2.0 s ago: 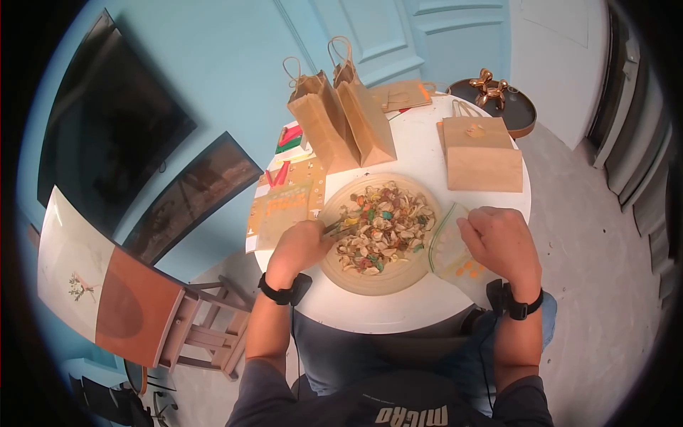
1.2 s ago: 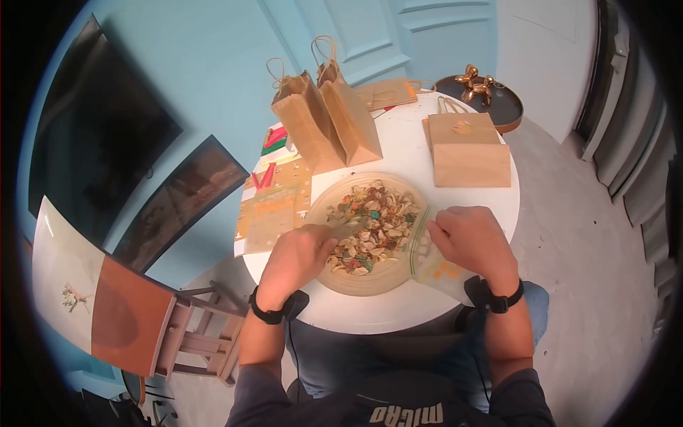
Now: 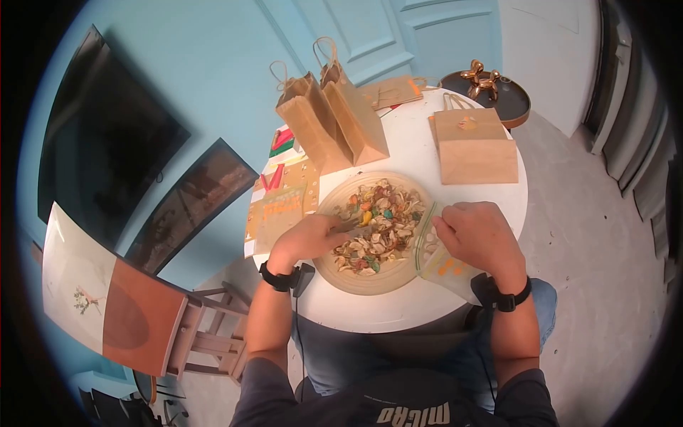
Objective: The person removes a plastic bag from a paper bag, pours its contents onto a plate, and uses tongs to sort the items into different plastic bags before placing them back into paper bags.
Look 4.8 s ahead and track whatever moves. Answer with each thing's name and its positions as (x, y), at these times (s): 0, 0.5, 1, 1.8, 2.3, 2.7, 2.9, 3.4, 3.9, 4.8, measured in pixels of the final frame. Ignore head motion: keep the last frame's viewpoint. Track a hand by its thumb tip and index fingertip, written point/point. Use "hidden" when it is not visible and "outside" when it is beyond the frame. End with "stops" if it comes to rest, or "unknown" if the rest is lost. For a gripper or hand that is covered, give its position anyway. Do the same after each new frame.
metal tongs: (351, 228) (348, 224) (375, 233) (335, 236) (338, 242) (340, 241) (340, 241) (390, 245) (351, 232) (350, 234)
left hand: (347, 236)/(339, 231) (347, 232)/(338, 235) (369, 246)/(364, 236) (339, 252)/(327, 242) (341, 253)/(331, 247) (340, 251)/(332, 249) (340, 249)/(331, 250) (378, 261)/(375, 247) (350, 243)/(338, 240) (346, 244)/(340, 246)

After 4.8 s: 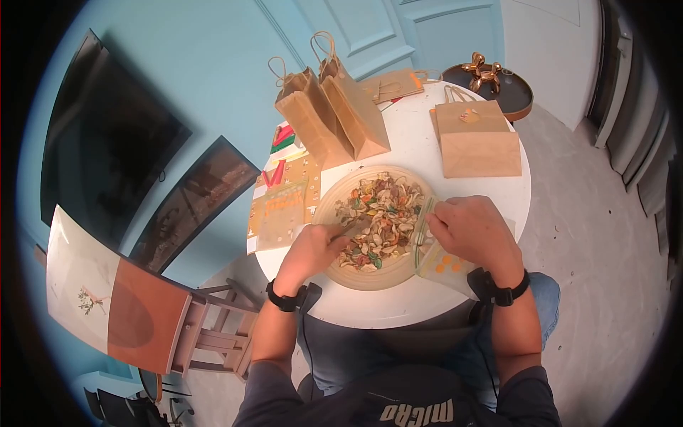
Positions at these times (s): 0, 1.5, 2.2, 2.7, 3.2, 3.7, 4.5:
metal tongs: (351, 228) (347, 237) (353, 235) (378, 223) (397, 193) (386, 237) (354, 219)
clear zip bag with green seal and orange print: (442, 250) (445, 246) (441, 250) (445, 245) (465, 236) (462, 239) (455, 241)
left hand: (347, 239)/(341, 241) (353, 253)/(340, 246) (351, 245)/(344, 243) (376, 245)/(371, 229) (401, 206)/(387, 204) (382, 252)/(377, 236) (345, 226)/(338, 224)
right hand: (431, 214)/(446, 226) (441, 208)/(456, 220) (432, 213)/(445, 225) (443, 205)/(457, 218) (470, 195)/(484, 211) (466, 197)/(480, 214) (456, 200)/(471, 216)

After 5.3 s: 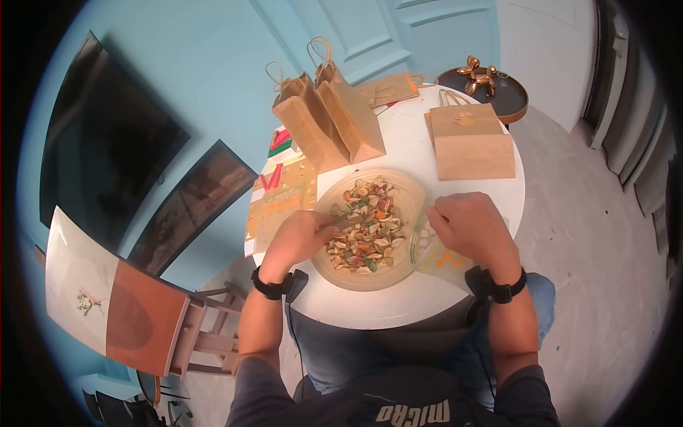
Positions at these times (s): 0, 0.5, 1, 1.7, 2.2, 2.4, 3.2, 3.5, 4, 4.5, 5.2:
metal tongs: (345, 222) (391, 235) (315, 223) (349, 235) (342, 229) (375, 238) (351, 233) (352, 231) (375, 230) (337, 237) (345, 236)
left hand: (337, 231)/(329, 231) (379, 248)/(373, 230) (310, 232)/(301, 234) (343, 246)/(333, 242) (330, 242)/(327, 242) (363, 253)/(357, 240) (353, 243)/(342, 239) (347, 243)/(341, 240) (362, 250)/(358, 240) (341, 252)/(331, 246) (336, 247)/(331, 246)

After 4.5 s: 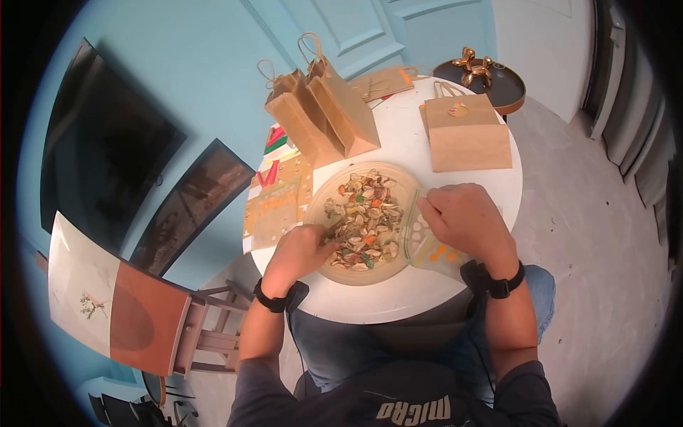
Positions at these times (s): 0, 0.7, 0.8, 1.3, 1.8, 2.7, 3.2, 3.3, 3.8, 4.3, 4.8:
metal tongs: (332, 232) (339, 230) (337, 225) (367, 222) (354, 226) (390, 228) (356, 239) (345, 237) (340, 226) (330, 234) (331, 234)
clear zip bag with green seal and orange print: (433, 241) (430, 242) (430, 242) (433, 240) (433, 240) (433, 239) (445, 233) (446, 233) (447, 243) (450, 242) (427, 231)
left hand: (336, 246)/(327, 241) (331, 241)/(326, 240) (329, 239)/(324, 237) (367, 243)/(357, 228) (358, 237)/(347, 233) (375, 246)/(369, 233) (361, 255)/(347, 246) (355, 249)/(340, 241) (345, 237)/(331, 235) (330, 248)/(317, 251) (334, 246)/(325, 245)
right hand: (424, 202)/(439, 215) (419, 202)/(437, 216) (419, 202)/(437, 216) (426, 199)/(440, 212) (425, 199)/(440, 213) (424, 198)/(440, 210) (449, 191)/(463, 207) (451, 192)/(466, 208) (452, 205)/(470, 220) (460, 197)/(480, 214) (430, 189)/(452, 206)

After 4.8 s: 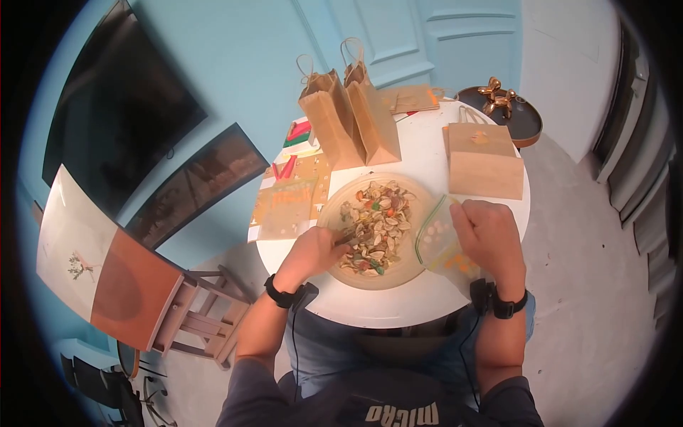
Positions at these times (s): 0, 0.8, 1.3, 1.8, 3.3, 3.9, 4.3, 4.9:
metal tongs: (346, 236) (385, 231) (353, 219) (357, 226) (360, 221) (354, 228) (400, 234) (358, 237)
left hand: (347, 248)/(338, 246) (380, 248)/(371, 237) (365, 239)/(352, 232) (355, 238)/(346, 237) (353, 232)/(349, 228) (351, 237)/(348, 235) (387, 243)/(386, 233) (362, 261)/(354, 246)
right hand: (454, 208)/(470, 227) (441, 215)/(452, 229) stops

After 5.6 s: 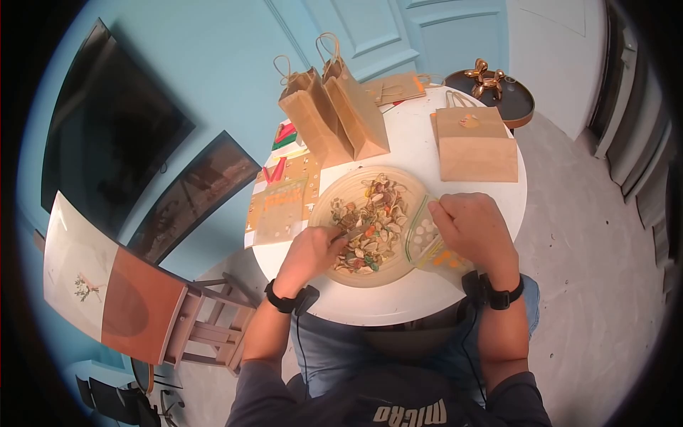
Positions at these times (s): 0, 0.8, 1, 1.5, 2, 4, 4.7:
metal tongs: (346, 234) (370, 201) (359, 200) (366, 214) (356, 214) (388, 223) (364, 211)
left hand: (344, 241)/(337, 241) (368, 217)/(358, 209) (352, 208)/(345, 211) (362, 224)/(350, 223) (347, 223)/(342, 224) (373, 235)/(372, 218) (360, 218)/(352, 216)

